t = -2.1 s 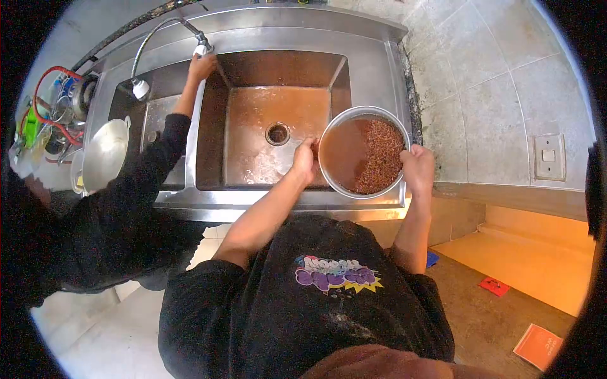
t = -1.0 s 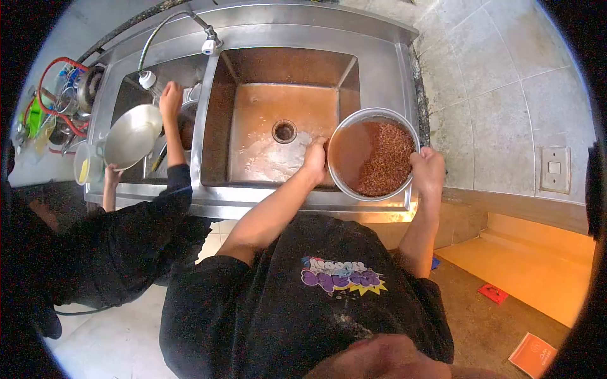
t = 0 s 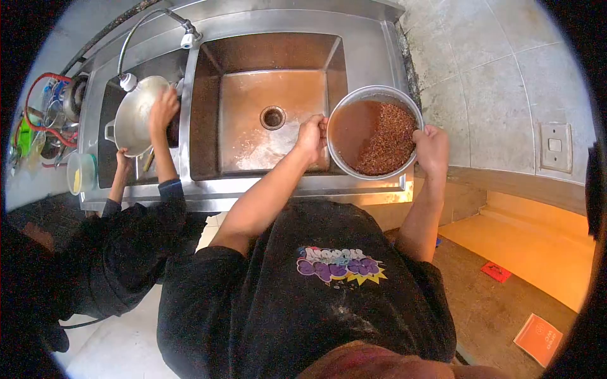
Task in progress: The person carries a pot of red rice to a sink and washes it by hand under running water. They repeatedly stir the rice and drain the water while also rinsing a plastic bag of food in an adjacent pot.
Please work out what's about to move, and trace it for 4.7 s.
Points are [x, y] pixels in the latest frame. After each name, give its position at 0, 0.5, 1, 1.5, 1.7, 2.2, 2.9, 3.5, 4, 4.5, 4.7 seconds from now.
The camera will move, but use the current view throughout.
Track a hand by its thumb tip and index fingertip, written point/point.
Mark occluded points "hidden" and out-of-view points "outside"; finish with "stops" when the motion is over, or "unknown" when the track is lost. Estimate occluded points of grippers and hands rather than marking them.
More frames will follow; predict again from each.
metal pot of red rice: [375, 133] [373, 131] [372, 130] [370, 129] [370, 129] [368, 129] [367, 128] [366, 128] stops
right hand: [417, 133]/[418, 140] [414, 130]/[416, 139] [415, 128]/[413, 134] [409, 125]/[413, 130] [407, 124]/[412, 128] [403, 122]/[411, 125] [401, 120]/[410, 123] [398, 117]/[407, 119] [397, 116]/[405, 117] stops

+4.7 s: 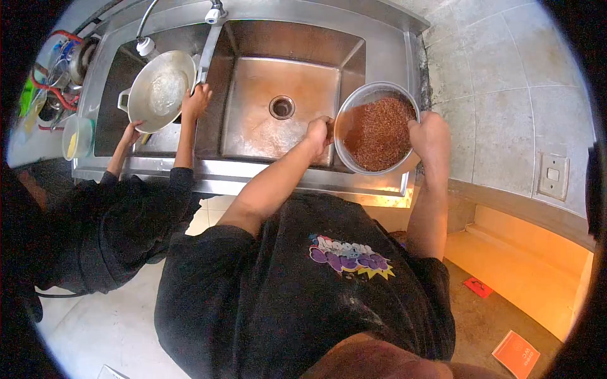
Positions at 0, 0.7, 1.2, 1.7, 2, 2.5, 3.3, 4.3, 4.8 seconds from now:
metal pot of red rice: [377, 128] [376, 128] [375, 127] [373, 128] [372, 128] [373, 128] [267, 109] [263, 99] [263, 99]
flexible faucet with white spray head: [145, 46] [145, 46] [145, 46] [145, 46] [145, 46] [145, 46] [145, 46] [145, 46] [253, 27]
left hand: [327, 118]/[336, 121] [330, 118]/[339, 121] [333, 117]/[341, 118] [333, 117]/[334, 117] [332, 118]/[334, 118] [333, 118]/[337, 120] [237, 105]/[231, 111] [147, 49]/[132, 50] [250, 36]/[241, 22]
right hand: [412, 122]/[419, 123] [412, 120]/[417, 120] [410, 119]/[416, 118] [409, 119]/[415, 120] [407, 117]/[414, 118] [409, 118]/[415, 121] [305, 114]/[304, 116] [267, 41]/[273, 39] [284, 7]/[287, 6]

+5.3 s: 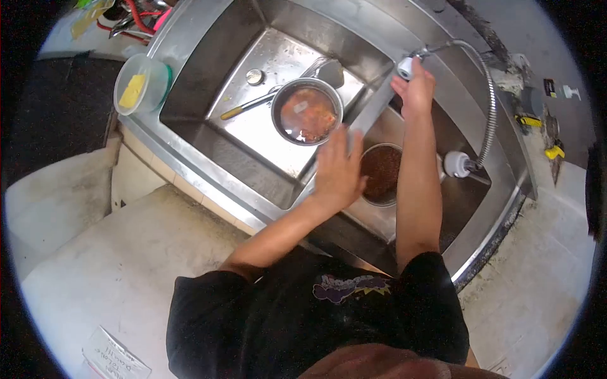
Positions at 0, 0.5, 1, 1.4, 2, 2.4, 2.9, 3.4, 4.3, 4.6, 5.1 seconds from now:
clear plastic bag of food: [307, 116] [307, 116] [307, 116] [307, 116] [310, 112] [312, 113] [308, 115] [308, 114] [300, 117] [296, 121] [292, 126]
left hand: [367, 176]/[360, 134] [335, 170]/[328, 152] [342, 163]/[331, 149] [388, 182]/[389, 175] [321, 129]/[326, 113] [315, 116]/[323, 110] [305, 117]/[306, 106] [299, 112]/[296, 109] [245, 113]/[276, 93] [251, 116]/[264, 109] [248, 128]/[257, 119]
right hand: [409, 58]/[417, 66] [397, 58]/[419, 70] [374, 184]/[379, 180] [400, 242]/[404, 237] [402, 274]/[408, 269] [401, 273]/[406, 269] [398, 269]/[401, 267] [398, 267]/[401, 265] [359, 181]/[372, 150] [322, 149]/[321, 131] [332, 144]/[330, 147]

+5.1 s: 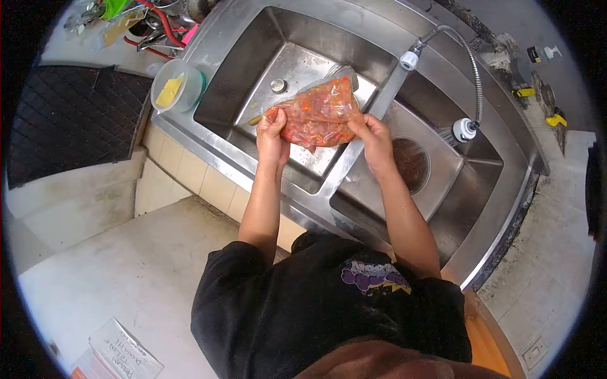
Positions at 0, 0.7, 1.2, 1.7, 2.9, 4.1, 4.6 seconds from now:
clear plastic bag of food: [316, 116] [316, 130] [226, 17] [236, 19] stops
left hand: [280, 109]/[287, 103] [301, 130]/[299, 112] [212, 34]/[206, 33] [373, 154]/[355, 132] [358, 158]/[352, 139] [409, 136]/[409, 132] [397, 128]/[389, 117]
right hand: [351, 121]/[350, 124] [357, 140]/[356, 136] [395, 175]/[394, 173] [410, 201]/[411, 197] [428, 178]/[429, 173] [424, 192]/[423, 190] [425, 193]/[426, 191]

